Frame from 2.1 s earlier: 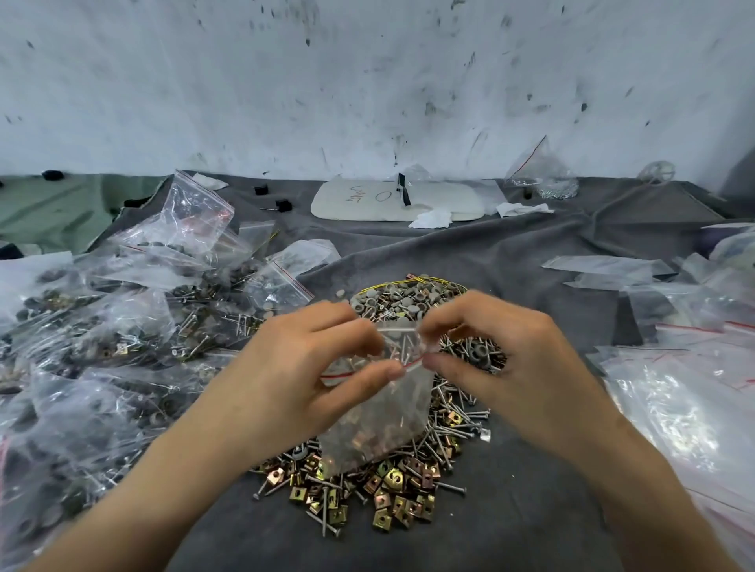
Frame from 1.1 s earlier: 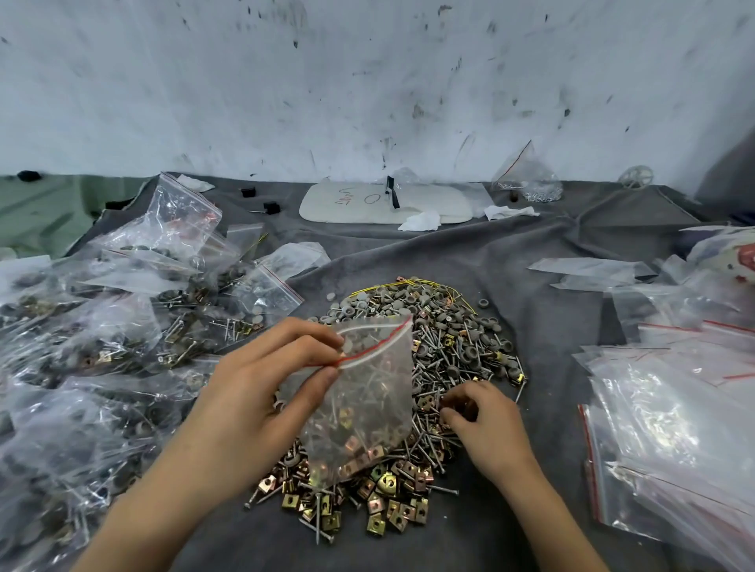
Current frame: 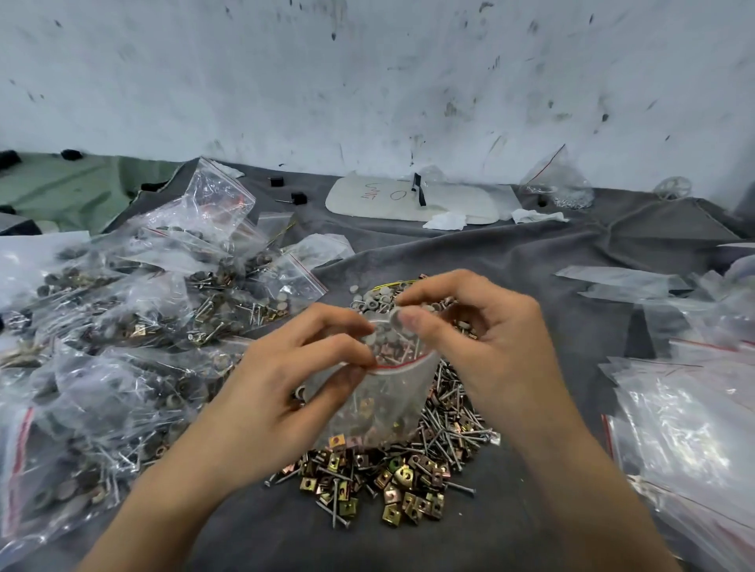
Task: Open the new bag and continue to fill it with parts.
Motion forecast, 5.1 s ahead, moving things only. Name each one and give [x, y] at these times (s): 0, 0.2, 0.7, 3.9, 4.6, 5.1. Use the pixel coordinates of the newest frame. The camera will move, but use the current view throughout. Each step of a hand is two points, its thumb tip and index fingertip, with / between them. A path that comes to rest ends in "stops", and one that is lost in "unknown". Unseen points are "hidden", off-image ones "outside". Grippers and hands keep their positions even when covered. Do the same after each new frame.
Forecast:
clear zip bag with red strip: [377, 395] [364, 391] [356, 392] [466, 387] stops
left hand: [365, 362]/[373, 366] [342, 362]/[357, 370] [329, 370]/[346, 377] [417, 300]/[412, 300] [453, 286]/[465, 292] [459, 292]/[461, 297]
right hand: [392, 314]/[387, 302] [434, 288]/[429, 279] [411, 335]/[408, 333] [509, 378]/[423, 366] unknown

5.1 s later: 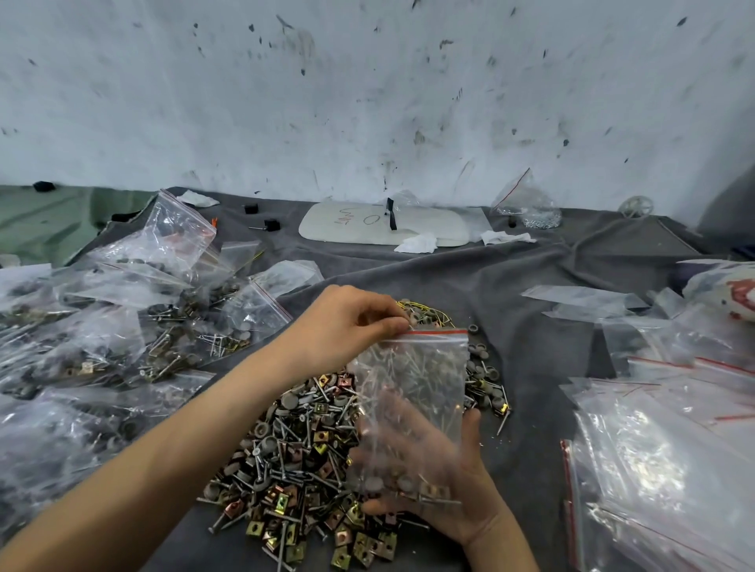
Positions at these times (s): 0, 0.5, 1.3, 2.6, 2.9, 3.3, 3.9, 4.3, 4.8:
left hand: [405, 320]/[409, 325] [350, 291]/[372, 290] [377, 347]/[374, 332] [347, 370]/[354, 354] [326, 367]/[339, 352] [378, 314]/[391, 294] [378, 298]/[390, 299] [322, 373]/[322, 366] [338, 315]/[340, 317]
right hand: [529, 397]/[428, 382] [451, 403]/[375, 388] [448, 407]/[367, 398] stops

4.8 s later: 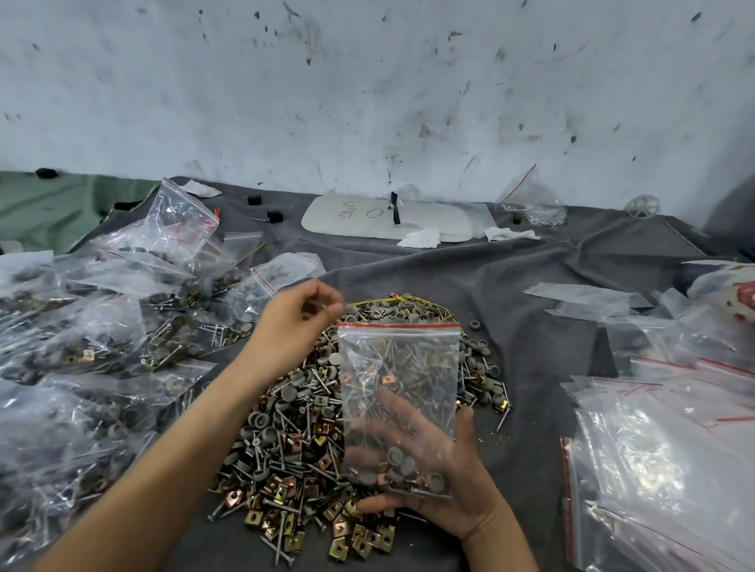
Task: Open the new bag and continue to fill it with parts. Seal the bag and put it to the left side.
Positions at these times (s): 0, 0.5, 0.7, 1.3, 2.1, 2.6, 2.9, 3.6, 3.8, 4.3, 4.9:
clear zip bag with red strip: [399, 409] [400, 411] [396, 414] [421, 428] [415, 472] [421, 472] [422, 465] [416, 467] [418, 465] [429, 477] [432, 492]
left hand: [340, 308]/[342, 310] [392, 326]/[400, 328] [382, 336]/[391, 336] [408, 379]/[423, 364] [439, 418]/[440, 404] [440, 409]/[428, 420] [442, 408]/[413, 426] [431, 413]/[385, 434] [424, 413]/[378, 432] [416, 423]/[380, 445] [433, 449]/[366, 455]
right hand: [446, 402]/[368, 392] [449, 403]/[368, 394] [440, 400]/[371, 390] [463, 402]/[445, 381] [434, 426]/[431, 422] [440, 432]/[446, 419] [454, 420]/[451, 414] [493, 394]/[461, 403] [477, 406]/[460, 404] [480, 426]/[468, 423] [481, 449]/[471, 443]

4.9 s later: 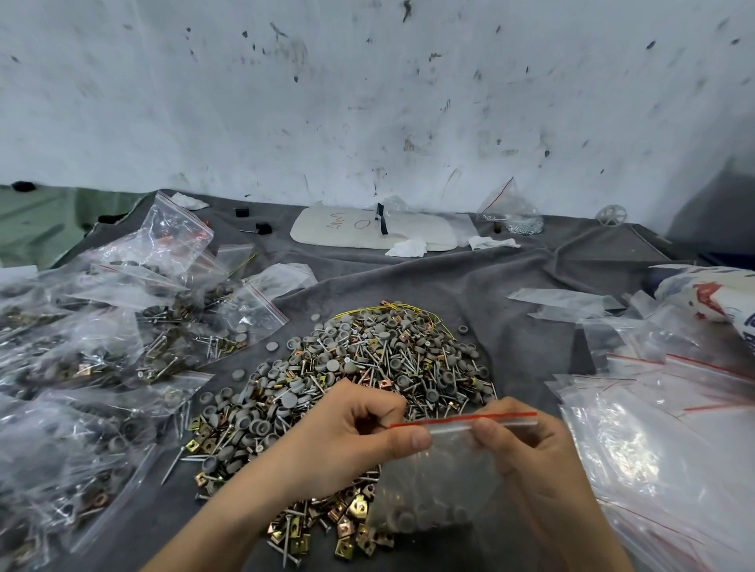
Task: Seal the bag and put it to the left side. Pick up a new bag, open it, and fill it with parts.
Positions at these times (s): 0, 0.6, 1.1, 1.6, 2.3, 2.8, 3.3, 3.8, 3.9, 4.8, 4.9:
clear zip bag with red strip: [439, 478] [436, 488] [433, 492] [425, 471] [441, 415] [210, 304] [234, 323] stops
clear zip bag: hidden hidden hidden hidden hidden hidden hidden [512, 404] [493, 416] [478, 498] [473, 510]
left hand: [437, 440]/[375, 450] [453, 442]/[428, 464] [449, 436]/[439, 455] [435, 416]/[429, 434] [409, 480]/[415, 450] [175, 328]/[101, 282] [393, 451]/[408, 400] [467, 471]/[434, 410] [431, 439]/[438, 414] [429, 468]/[434, 399] [431, 469]/[445, 422]
right hand: [481, 438]/[470, 435] [456, 466]/[444, 450] [451, 459]/[440, 445] [467, 414]/[444, 417] [543, 394]/[486, 381] [567, 406]/[555, 392] [609, 424]/[608, 383] [572, 403]/[582, 344] [557, 414]/[561, 355] [484, 424]/[477, 399] [474, 446]/[467, 430]

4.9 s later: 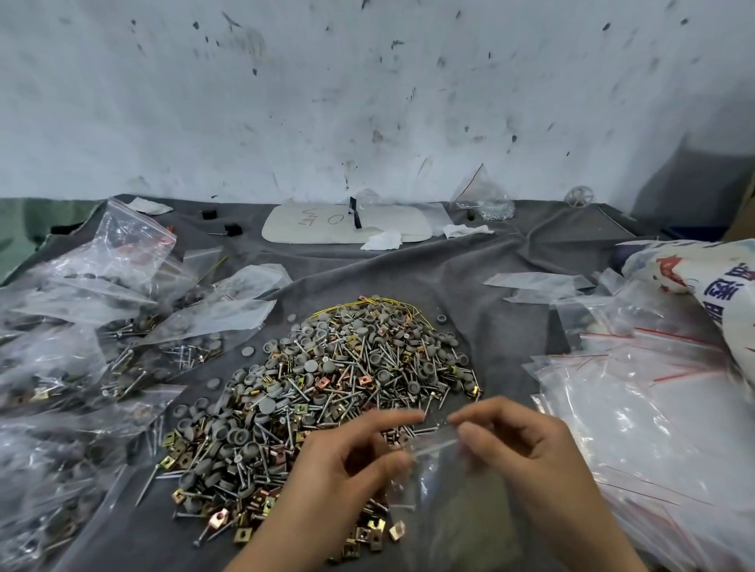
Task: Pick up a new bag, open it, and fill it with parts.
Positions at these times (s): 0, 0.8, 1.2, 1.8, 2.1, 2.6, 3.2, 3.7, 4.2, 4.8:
clear zip bag: [454, 501] [385, 525] [392, 530] [381, 490] [380, 478] [375, 502] [363, 470] [358, 452] [369, 464] [365, 458]
left hand: [411, 464]/[423, 416] [405, 489]/[411, 486] [402, 508]/[378, 518] [338, 452]/[349, 440] [327, 446]/[340, 440] [310, 441]/[327, 438] [307, 436]/[318, 429] [302, 435]/[307, 423] [322, 447]/[331, 437] [310, 437]/[317, 431]
right hand: [452, 438]/[445, 421] [413, 505]/[450, 499] [399, 458]/[425, 482] [414, 387]/[407, 382] [376, 356]/[364, 351] [345, 412]/[330, 420] [394, 446]/[408, 443] [410, 422]/[413, 419] [343, 389]/[329, 388] [404, 388]/[398, 381]

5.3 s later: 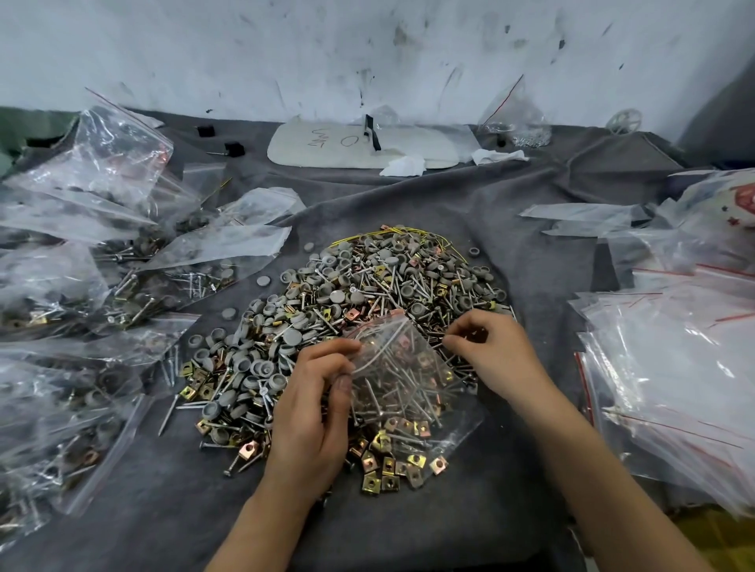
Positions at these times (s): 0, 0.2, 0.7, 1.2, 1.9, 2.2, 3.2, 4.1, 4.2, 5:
right hand: [441, 336]/[444, 338] [426, 357]/[435, 348] [435, 320]/[437, 316] [375, 311]/[370, 302] [446, 327]/[439, 318] [387, 297]/[372, 269] [402, 358]/[421, 358] [368, 295]/[365, 290] [375, 305]/[370, 297] [419, 297]/[403, 286]

